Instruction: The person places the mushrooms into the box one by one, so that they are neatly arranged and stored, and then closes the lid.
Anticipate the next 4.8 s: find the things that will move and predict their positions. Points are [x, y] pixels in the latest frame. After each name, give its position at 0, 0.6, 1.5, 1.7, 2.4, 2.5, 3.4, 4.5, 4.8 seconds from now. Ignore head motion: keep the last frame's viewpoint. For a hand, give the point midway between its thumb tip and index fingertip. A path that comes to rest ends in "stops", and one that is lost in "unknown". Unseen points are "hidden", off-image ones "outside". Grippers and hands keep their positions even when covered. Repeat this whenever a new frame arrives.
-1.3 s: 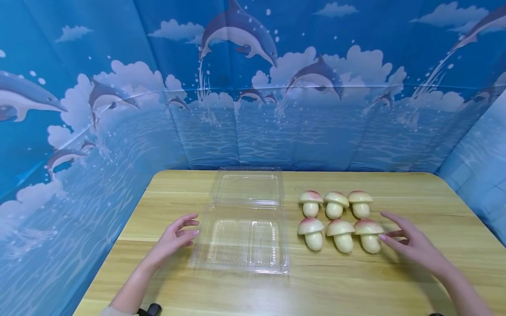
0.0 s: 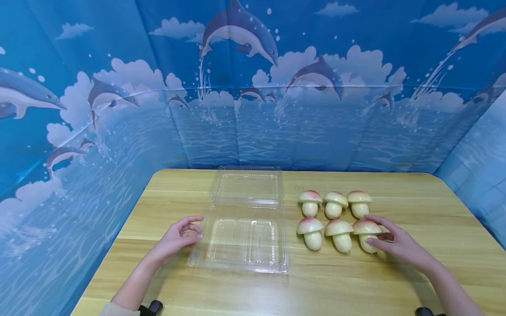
cream toy mushroom with pink cap: [368, 234] [370, 235] [375, 230] [375, 229] [367, 227] [365, 226] [349, 223] [313, 208] [300, 200]
right hand: [373, 227] [377, 227] [383, 222] [384, 221] [377, 218] [375, 217] [359, 215] [321, 201] [307, 193]

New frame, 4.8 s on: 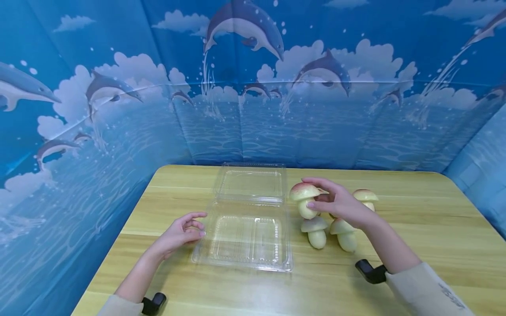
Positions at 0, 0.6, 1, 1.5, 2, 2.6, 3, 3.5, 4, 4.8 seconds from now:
cream toy mushroom with pink cap: [305, 199] [276, 199] [255, 198] [232, 204] [227, 214] [224, 223] [225, 225] [226, 222] stops
right hand: [313, 192] [282, 191] [260, 192] [237, 199] [230, 210] [227, 220] [230, 224] [232, 218] [232, 217] [236, 215]

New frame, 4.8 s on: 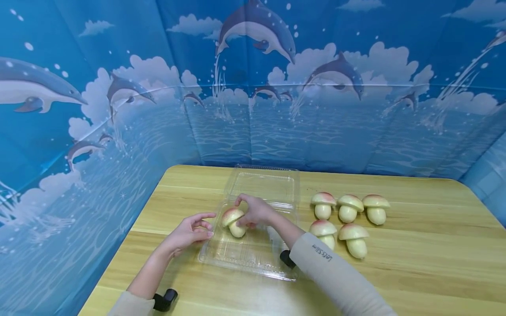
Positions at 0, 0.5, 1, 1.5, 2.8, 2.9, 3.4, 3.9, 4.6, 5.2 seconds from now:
right hand: [244, 217] [249, 215] [273, 203] [315, 197] [377, 236] [375, 236] [366, 234] [364, 234] [368, 236] [371, 234]

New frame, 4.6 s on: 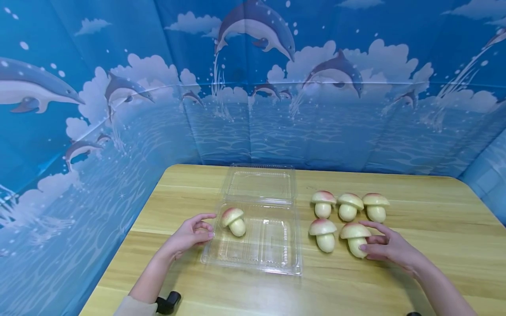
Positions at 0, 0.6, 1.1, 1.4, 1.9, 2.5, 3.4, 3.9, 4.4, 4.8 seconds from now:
cream toy mushroom with pink cap: [356, 239] [357, 238] [357, 235] [357, 233] [351, 230] [334, 227] [290, 222] [274, 225] [264, 226] [258, 225]
right hand: [368, 234] [371, 232] [372, 230] [372, 228] [364, 224] [346, 220] [303, 217] [285, 220] [274, 221] [269, 221]

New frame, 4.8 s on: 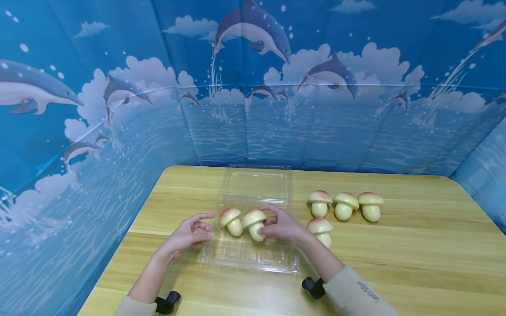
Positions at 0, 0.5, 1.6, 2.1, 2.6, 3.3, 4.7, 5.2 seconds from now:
right hand: [266, 220] [264, 220] [265, 221] [265, 222] [265, 221] [266, 221] [296, 216] [320, 219]

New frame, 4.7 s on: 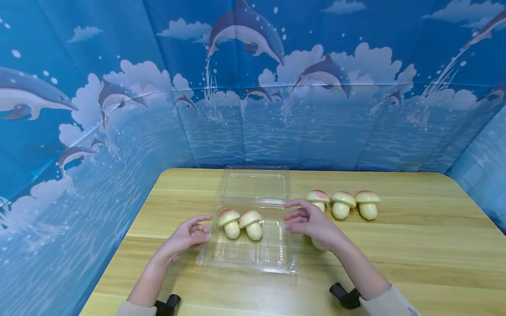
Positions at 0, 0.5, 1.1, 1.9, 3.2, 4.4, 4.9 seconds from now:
right hand: [293, 216] [316, 218] [335, 224] [337, 232] [330, 229] [324, 229] [323, 227]

